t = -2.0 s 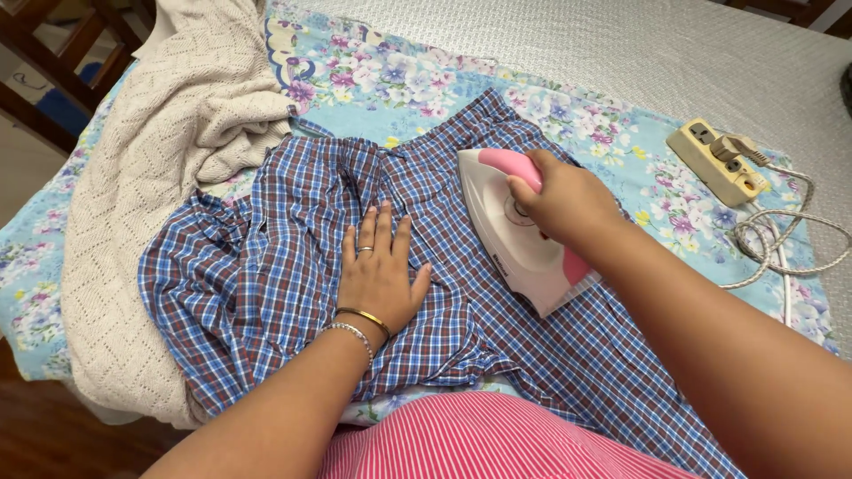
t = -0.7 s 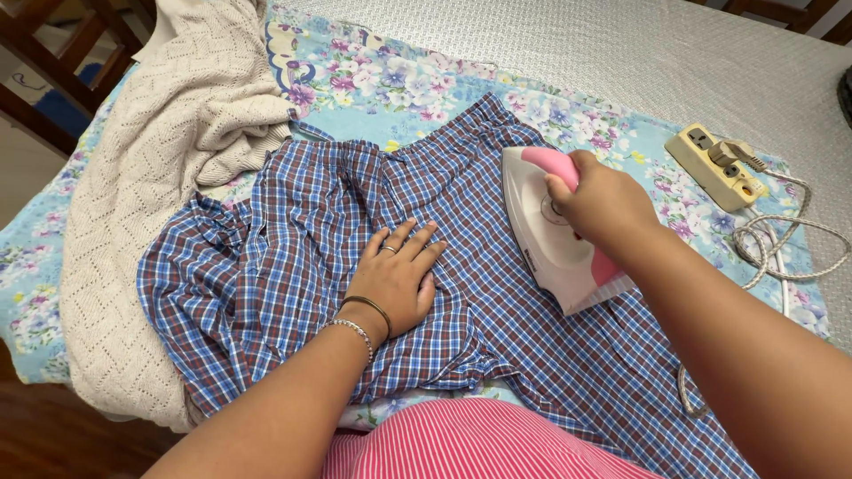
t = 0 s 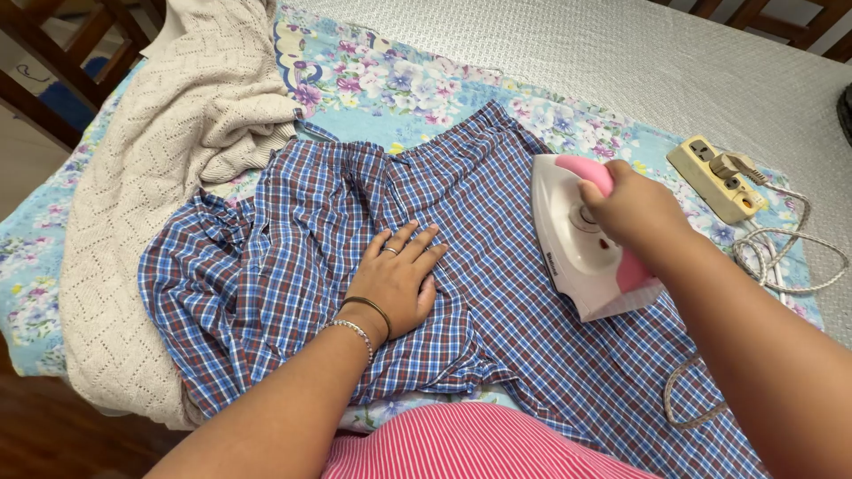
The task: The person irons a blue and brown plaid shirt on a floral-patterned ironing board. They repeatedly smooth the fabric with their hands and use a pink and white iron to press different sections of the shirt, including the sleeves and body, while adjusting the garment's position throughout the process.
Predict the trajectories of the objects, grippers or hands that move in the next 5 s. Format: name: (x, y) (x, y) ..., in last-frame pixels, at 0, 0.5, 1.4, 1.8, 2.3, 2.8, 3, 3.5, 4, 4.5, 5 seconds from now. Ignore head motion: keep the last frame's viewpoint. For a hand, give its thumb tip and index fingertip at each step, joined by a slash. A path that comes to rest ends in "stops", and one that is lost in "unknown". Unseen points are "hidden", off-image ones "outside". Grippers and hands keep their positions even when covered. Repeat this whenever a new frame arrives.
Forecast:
pink and white iron: (588, 237) (604, 256) (670, 334) (674, 363) (537, 290) (520, 236) (517, 260) (503, 262) (498, 223) (497, 240) (529, 290)
blue and brown plaid garment: (446, 266) (446, 266) (446, 266) (446, 266) (446, 266) (446, 266) (446, 266) (428, 265) (421, 265) (424, 275) (469, 260)
left hand: (429, 281)/(441, 246) (427, 281)/(440, 247) (422, 279)/(437, 244) (421, 279)/(437, 245) (425, 281)/(430, 241) (427, 280)/(431, 241) (430, 268)/(427, 226) (408, 175)/(404, 156) (385, 153)/(390, 146) (417, 166)/(415, 141) (465, 207)/(451, 185)
right hand: (581, 189)/(601, 177) (601, 210)/(622, 199) (682, 287)/(707, 281) (684, 314)/(696, 318) (537, 248)/(547, 211) (513, 192)/(523, 162) (508, 217)/(515, 183) (505, 226)/(524, 182) (490, 181)/(505, 149) (474, 208)/(472, 168) (510, 265)/(508, 210)

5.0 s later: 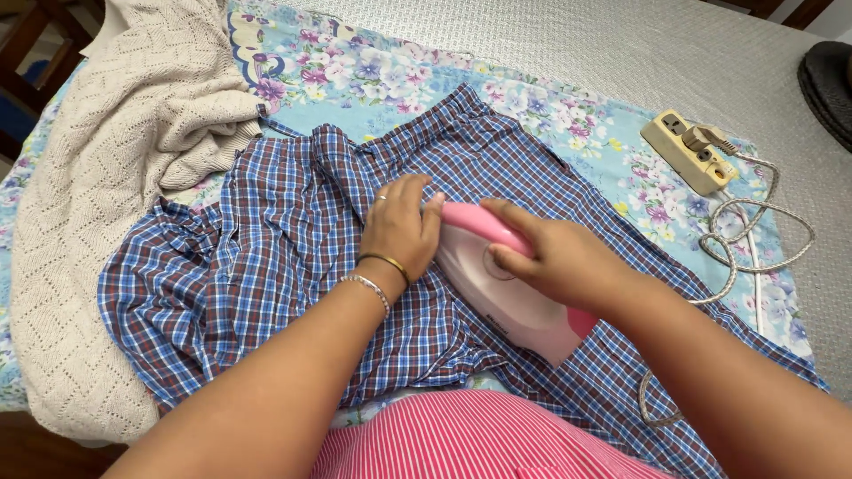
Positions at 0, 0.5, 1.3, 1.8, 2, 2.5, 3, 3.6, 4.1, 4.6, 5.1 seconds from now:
pink and white iron: (509, 279) (518, 205) (541, 185) (551, 263) (558, 250) (560, 237) (493, 263) (545, 332) (656, 360) (663, 316) (709, 342)
left hand: (440, 198)/(426, 177) (458, 262)/(438, 208) (456, 262)/(438, 208) (453, 262)/(433, 208) (453, 261)/(433, 208) (439, 260)/(422, 205) (385, 231)/(364, 191) (448, 247)/(443, 210) (506, 299)/(497, 247) stops
right hand: (487, 256)/(484, 199) (510, 163)/(522, 126) (533, 139)/(548, 107) (544, 226)/(557, 186) (552, 210)/(568, 175) (545, 197)/(555, 164) (476, 242)/(471, 191) (534, 316)/(531, 251) (653, 336)/(669, 278) (670, 294)/(693, 242) (714, 322)/(740, 272)

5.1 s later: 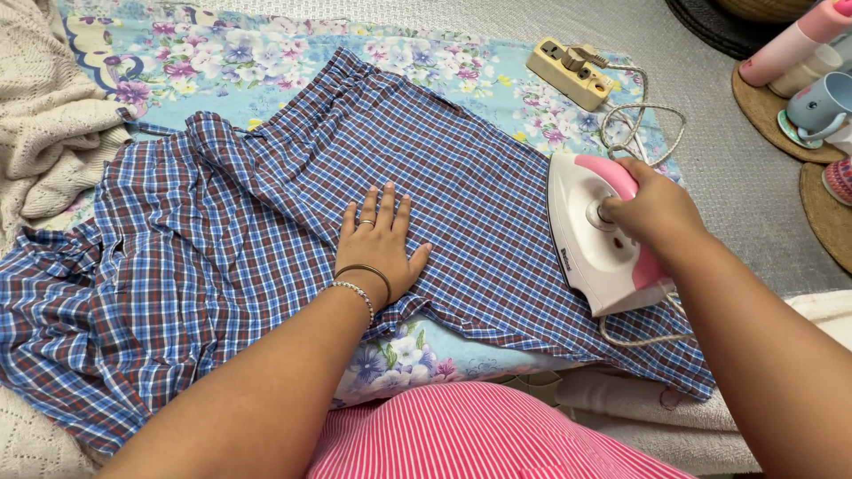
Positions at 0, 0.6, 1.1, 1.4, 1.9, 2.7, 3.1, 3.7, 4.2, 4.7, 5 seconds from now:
pink and white iron: (604, 232) (630, 286) (638, 298) (633, 279) (636, 237) (674, 95) (666, 113) (658, 89) stops
blue and brown plaid garment: (330, 237) (330, 237) (330, 237) (330, 237) (330, 237) (330, 237) (330, 237) (330, 237) (378, 231) (368, 202) (380, 199)
left hand: (427, 244)/(404, 196) (426, 244)/(403, 196) (426, 245)/(404, 196) (425, 245)/(403, 196) (423, 244)/(402, 197) (422, 247)/(402, 199) (420, 247)/(401, 199) (423, 248)/(403, 199) (381, 229)/(368, 183) (323, 164)/(293, 117) (318, 151)/(278, 109)
right hand: (604, 212)/(618, 163) (627, 266)/(645, 217) (617, 256)/(630, 246) (623, 235)/(650, 244) (637, 191)/(659, 203) (661, 145)/(683, 106) (649, 153)/(677, 123) (602, 214)/(620, 192) (581, 211)/(608, 181) (555, 217)/(558, 226) (560, 185)/(554, 199)

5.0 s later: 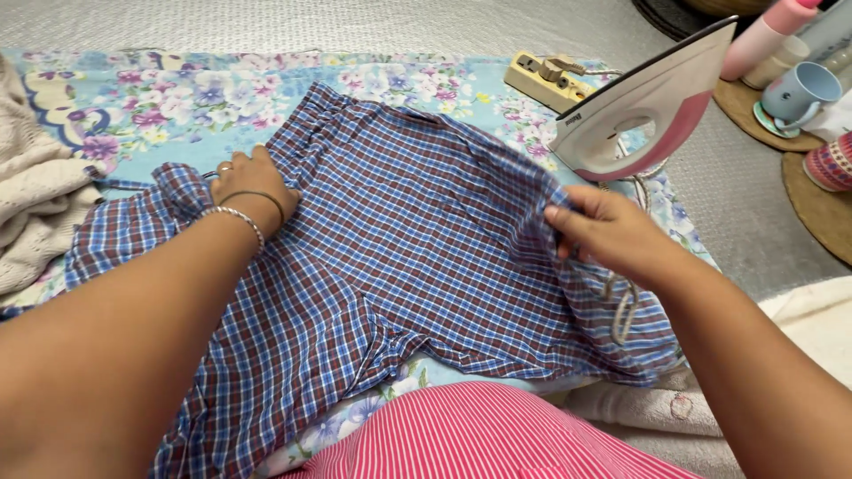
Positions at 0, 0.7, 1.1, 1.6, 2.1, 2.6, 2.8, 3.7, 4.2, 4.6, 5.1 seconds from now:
blue and brown plaid garment: (366, 266) (355, 266) (330, 258) (322, 165) (338, 183) (342, 180) (356, 164) (334, 169) (340, 179) (364, 189) (398, 185)
left hand: (301, 196)/(257, 158) (300, 131)/(290, 110) (314, 81)/(288, 65) outside (296, 195)/(268, 216) (299, 82)/(272, 40) (247, 38)/(226, 6) (113, 203)/(90, 174) (153, 228)/(128, 207) (172, 238)/(152, 201) (386, 148)/(411, 136)
right hand: (551, 216)/(546, 229) (475, 231)/(511, 212) (432, 271)/(461, 248) (477, 46)/(520, 7) (411, 271)/(409, 255) (371, 227)/(366, 224) (444, 134)/(437, 140) (507, 216)/(541, 203) (580, 246)/(575, 236) (595, 301)/(597, 293) (593, 256)/(596, 263)

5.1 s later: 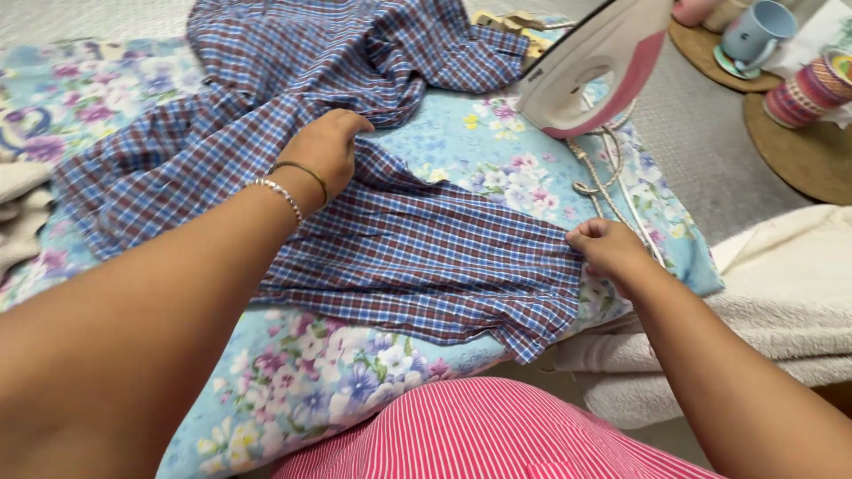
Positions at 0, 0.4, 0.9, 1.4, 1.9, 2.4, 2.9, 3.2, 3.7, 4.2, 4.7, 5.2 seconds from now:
pink and white iron: (598, 69) (598, 69) (598, 69) (598, 69) (598, 69) (598, 69) (598, 69) (598, 69) (598, 69) (583, 77) (580, 216) (526, 291)
blue and brown plaid garment: (359, 180) (382, 164) (387, 143) (368, 140) (362, 143) (359, 148) (355, 152) (352, 176) (322, 191) stops
left hand: (344, 145)/(369, 130) (374, 149)/(383, 138) (342, 123)/(338, 88) (447, 231)/(434, 185) (383, 216)/(363, 171) (379, 214)/(362, 171) (348, 219)/(326, 172) (341, 275)/(316, 212) (305, 287)/(271, 228) (297, 289)/(265, 232) (296, 296)/(264, 237) (282, 287)/(265, 240)
right hand: (571, 233)/(574, 240) (599, 214)/(605, 220) (595, 182)/(602, 181) (504, 246)/(522, 207) (578, 272)/(591, 271) (580, 275)/(595, 276) (587, 290)/(602, 284) (583, 260)/(597, 249) (603, 171)/(643, 149) (586, 88)/(598, 69) (565, 199)/(565, 179) (492, 290)/(500, 264)

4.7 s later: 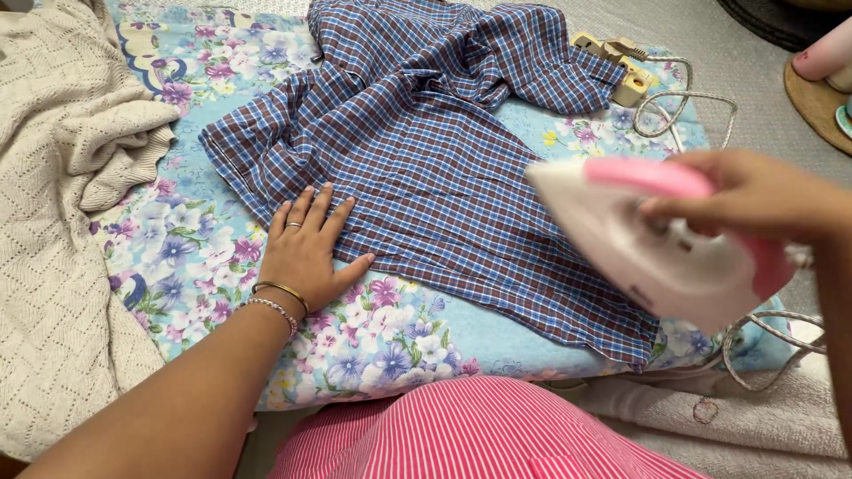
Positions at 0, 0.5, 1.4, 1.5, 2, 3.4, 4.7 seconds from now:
pink and white iron: (668, 234) (602, 294) (525, 283) (511, 271) (514, 283) (591, 269) (686, 289)
left hand: (368, 257)/(349, 197) (358, 246)/(350, 200) (304, 203)/(218, 191) (298, 201)/(219, 192) (266, 196)/(247, 203) unknown
right hand: (653, 215)/(654, 197) (563, 288)/(571, 266) (509, 275)/(504, 248) (497, 265)/(491, 243) (486, 286)/(488, 257) (579, 234)/(592, 238) (694, 248)/(712, 263)

